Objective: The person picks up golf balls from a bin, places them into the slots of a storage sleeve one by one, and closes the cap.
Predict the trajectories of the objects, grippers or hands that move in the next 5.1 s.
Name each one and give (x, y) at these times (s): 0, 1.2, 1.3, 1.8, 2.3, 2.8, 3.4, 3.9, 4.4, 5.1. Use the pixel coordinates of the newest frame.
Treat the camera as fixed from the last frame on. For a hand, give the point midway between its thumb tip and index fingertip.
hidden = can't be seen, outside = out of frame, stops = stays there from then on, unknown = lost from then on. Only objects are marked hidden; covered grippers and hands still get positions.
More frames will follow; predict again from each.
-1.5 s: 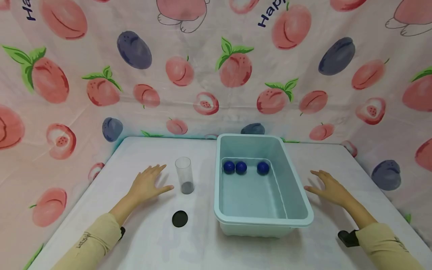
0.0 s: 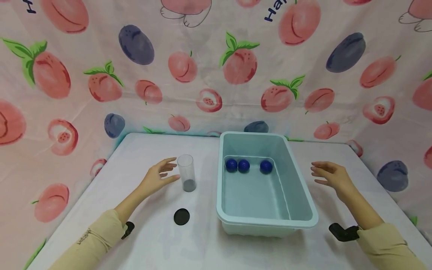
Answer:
left hand: (179, 167) (195, 165) stops
right hand: (312, 166) (313, 150) (313, 148) (303, 137) (281, 129) (260, 133) (249, 143) (247, 151) (244, 157) (244, 161)

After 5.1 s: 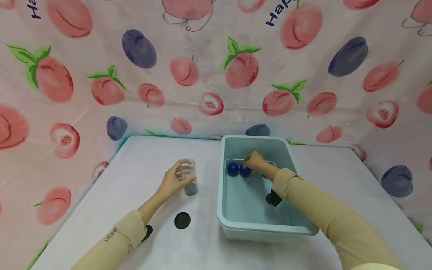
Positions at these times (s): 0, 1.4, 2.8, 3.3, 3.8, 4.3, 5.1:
clear plastic tube: (188, 177) (188, 176) (191, 176) (191, 172) (196, 169) (201, 169) (206, 169)
blue golf ball: (245, 170) (243, 172) (242, 161) (241, 156) (240, 152) (229, 152) (214, 150)
left hand: (196, 171) (195, 171) (195, 167) (198, 163) (202, 158) (209, 159) (213, 158)
right hand: (245, 164) (240, 169) (241, 156) (241, 151) (241, 147) (231, 145) (221, 142)

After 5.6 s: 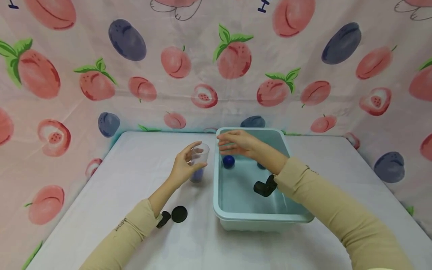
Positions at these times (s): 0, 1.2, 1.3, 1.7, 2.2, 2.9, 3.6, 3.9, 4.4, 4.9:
blue golf ball: (228, 161) (228, 161) (228, 161) (228, 161) (228, 161) (228, 167) (228, 164) (229, 159) (230, 152) (228, 148)
right hand: (220, 137) (230, 143) (230, 144) (231, 149) (230, 154) (227, 163) (230, 158) (230, 154) (233, 146) (232, 142)

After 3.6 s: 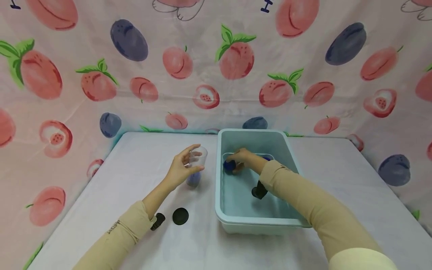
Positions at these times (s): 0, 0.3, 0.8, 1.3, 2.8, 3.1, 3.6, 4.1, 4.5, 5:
blue golf ball: (229, 166) (230, 161) (232, 153) (230, 149) (217, 144) (203, 165) (203, 165) (203, 165) (201, 164) (199, 163)
left hand: (204, 156) (204, 155) (206, 154) (207, 151) (210, 151) (211, 152) (212, 152) (211, 153) (210, 151) (208, 151)
right hand: (231, 159) (232, 155) (235, 148) (234, 143) (220, 136) (219, 135) (226, 135) (233, 138) (240, 138) (251, 141)

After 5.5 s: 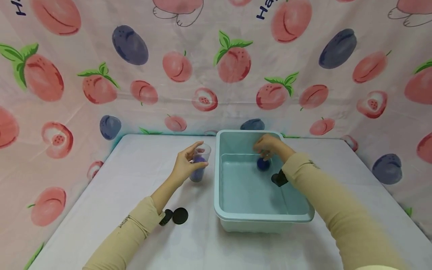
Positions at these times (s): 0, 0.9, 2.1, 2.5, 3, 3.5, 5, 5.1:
blue golf ball: (263, 164) (261, 163) (257, 172) (255, 171) (251, 162) (245, 154) (214, 133) (213, 133)
left hand: (207, 152) (207, 153) (207, 153) (206, 152) (205, 149) (207, 146) (208, 143) (210, 143)
right hand: (254, 150) (253, 154) (256, 169) (254, 168) (247, 160) (242, 150) (214, 128) (213, 127)

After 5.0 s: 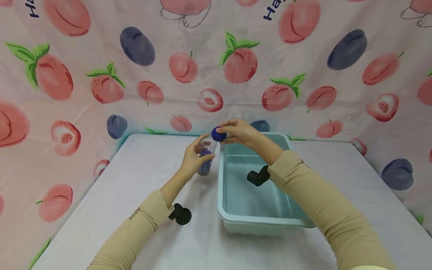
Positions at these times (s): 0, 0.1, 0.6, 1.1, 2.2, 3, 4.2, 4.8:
clear plastic tube: (207, 157) (208, 158) (207, 155) (206, 154) (196, 154) (176, 159) (168, 168) (169, 169)
blue golf ball: (204, 170) (206, 169) (205, 167) (205, 166) (196, 167) (176, 171) (170, 180) (171, 180)
blue golf ball: (206, 156) (207, 156) (207, 154) (206, 154) (196, 156) (176, 160) (169, 170) (169, 171)
blue golf ball: (219, 134) (218, 134) (215, 133) (208, 143) (197, 144) (175, 149) (167, 160) (165, 161)
left hand: (213, 143) (214, 144) (215, 143) (212, 141) (202, 141) (179, 147) (172, 157) (170, 159)
right hand: (219, 128) (218, 128) (214, 128) (213, 129) (208, 138) (195, 161) (167, 207) (179, 212)

